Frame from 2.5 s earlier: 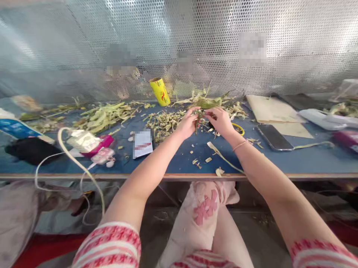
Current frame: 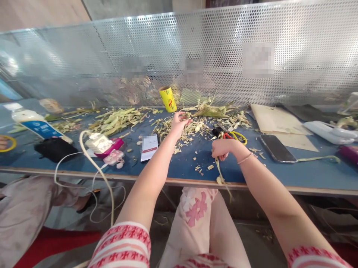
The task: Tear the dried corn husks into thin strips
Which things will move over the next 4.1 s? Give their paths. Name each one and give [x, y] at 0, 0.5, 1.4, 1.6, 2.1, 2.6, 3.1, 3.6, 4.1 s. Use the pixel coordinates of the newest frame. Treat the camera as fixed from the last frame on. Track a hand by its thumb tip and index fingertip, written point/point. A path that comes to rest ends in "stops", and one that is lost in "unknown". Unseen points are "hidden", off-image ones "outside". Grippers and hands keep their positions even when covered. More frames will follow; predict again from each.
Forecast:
large green corn husk: [211, 111] [211, 111] [211, 111] [211, 111] [211, 108] [220, 114] [218, 113] [214, 110] [225, 110]
long thin pale husk strip: [220, 171] [236, 116] hidden hidden hidden hidden hidden hidden hidden
left hand: [188, 120]/[184, 113] [175, 125]/[175, 118] [218, 143]/[211, 147] [215, 141]/[207, 147] [211, 135]/[203, 143] [212, 138]/[203, 145] [221, 148]/[211, 153] [237, 179]/[226, 177] [232, 173]/[227, 177]
right hand: [213, 162]/[218, 160] [232, 120]/[230, 125] [214, 120]/[213, 118] [216, 115]/[216, 109] [218, 111]/[215, 111] [227, 121]/[227, 120] [224, 117]/[226, 113] [217, 111]/[218, 107] [201, 111]/[197, 102]

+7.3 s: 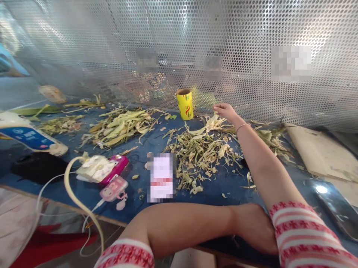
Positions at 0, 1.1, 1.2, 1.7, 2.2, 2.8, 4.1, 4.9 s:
large green corn husk: [266, 137] [248, 133] [246, 133] [256, 124] [269, 129] [318, 104] outside hidden
ragged whitish husk piece: [213, 122] [225, 134] stops
left hand: [288, 253]/[278, 241] [273, 243]/[264, 240] [273, 242]/[263, 237] [277, 241]/[260, 234] [272, 230]/[255, 224] [246, 123]/[243, 119] [253, 126]/[246, 120] [270, 130]/[260, 122]

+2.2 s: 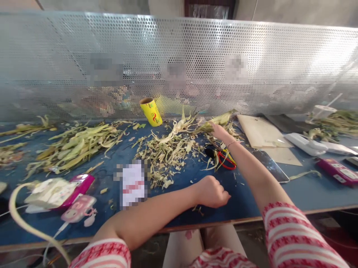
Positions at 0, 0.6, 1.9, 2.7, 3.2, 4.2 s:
large green corn husk: [218, 121] [213, 101] [226, 93] [235, 81] [231, 88] [230, 97]
left hand: [228, 196]/[218, 196] [200, 120]/[197, 117] [201, 121]/[197, 118] [208, 122]/[203, 117] [209, 121]/[202, 117] [211, 131]/[204, 122]
right hand: [212, 132]/[209, 123] [210, 121]/[204, 123] [218, 117]/[213, 102] [226, 112]/[216, 97] [224, 114]/[214, 99] [222, 116]/[217, 103]

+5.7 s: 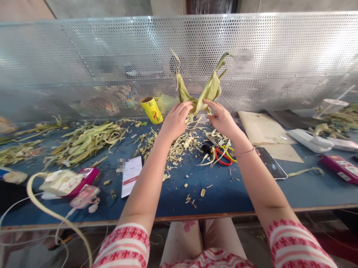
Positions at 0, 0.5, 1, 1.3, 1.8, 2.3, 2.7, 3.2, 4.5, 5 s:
large green corn husk: [206, 95] [204, 100] [203, 109] [202, 112] [201, 117] [205, 111] [204, 109] [210, 99] [204, 95] [202, 104]
left hand: [182, 118]/[195, 108] [185, 122]/[195, 114] [191, 123]/[195, 116] [197, 124]/[196, 118] [198, 127]/[198, 116] [195, 129]/[198, 119] [197, 129]/[197, 121] [199, 121]/[199, 115] [195, 119]/[192, 115] [188, 117]/[184, 112]
right hand: [208, 116]/[201, 100] [206, 121]/[199, 108] [208, 117]/[202, 105] [209, 119]/[201, 109] [205, 120]/[199, 113] [208, 118]/[204, 104] [207, 116]/[205, 101] [203, 108]/[224, 87] [202, 114]/[211, 104] [223, 113]/[218, 112]

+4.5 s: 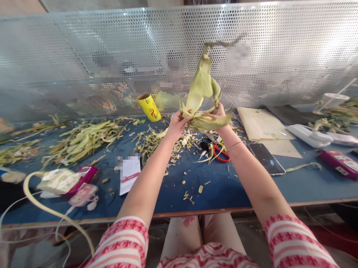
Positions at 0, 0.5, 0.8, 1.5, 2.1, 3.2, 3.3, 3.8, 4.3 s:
large green corn husk: [201, 91] [199, 101] [200, 102] [172, 83] [188, 93] [202, 116] [202, 116] [199, 121] [198, 123]
left hand: [192, 116]/[189, 111] [185, 114]/[181, 109] [184, 115]/[182, 108] [176, 102]/[175, 97] [183, 110]/[178, 108] [194, 123]/[196, 119] [194, 124]/[195, 120] [193, 127]/[195, 123] [194, 128]/[197, 121]
right hand: [199, 111]/[209, 100] [220, 110]/[215, 108] [217, 114]/[214, 112] [205, 123]/[200, 122] [206, 122]/[201, 117] [208, 104]/[207, 107] [207, 104]/[206, 107] [203, 105]/[203, 109] [203, 106]/[202, 110]

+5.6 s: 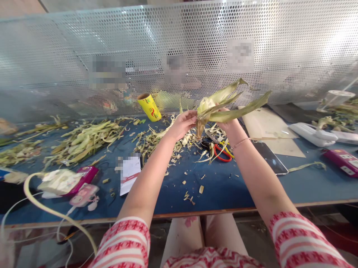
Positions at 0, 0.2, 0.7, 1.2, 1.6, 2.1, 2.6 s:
large green corn husk: [215, 106] [218, 105] [212, 101] [206, 102] [202, 101] [200, 101] [198, 102]
left hand: [197, 118]/[198, 114] [197, 117]/[195, 113] [194, 113]/[183, 111] [194, 109]/[187, 111] [181, 103]/[180, 108] [180, 103]/[181, 108] [174, 102]/[176, 108]
right hand: [213, 101]/[213, 108] [215, 105]/[218, 104] [216, 101]/[218, 102] [207, 102]/[211, 104] [213, 101]/[213, 100] [214, 105]/[217, 106] [212, 105]/[216, 106]

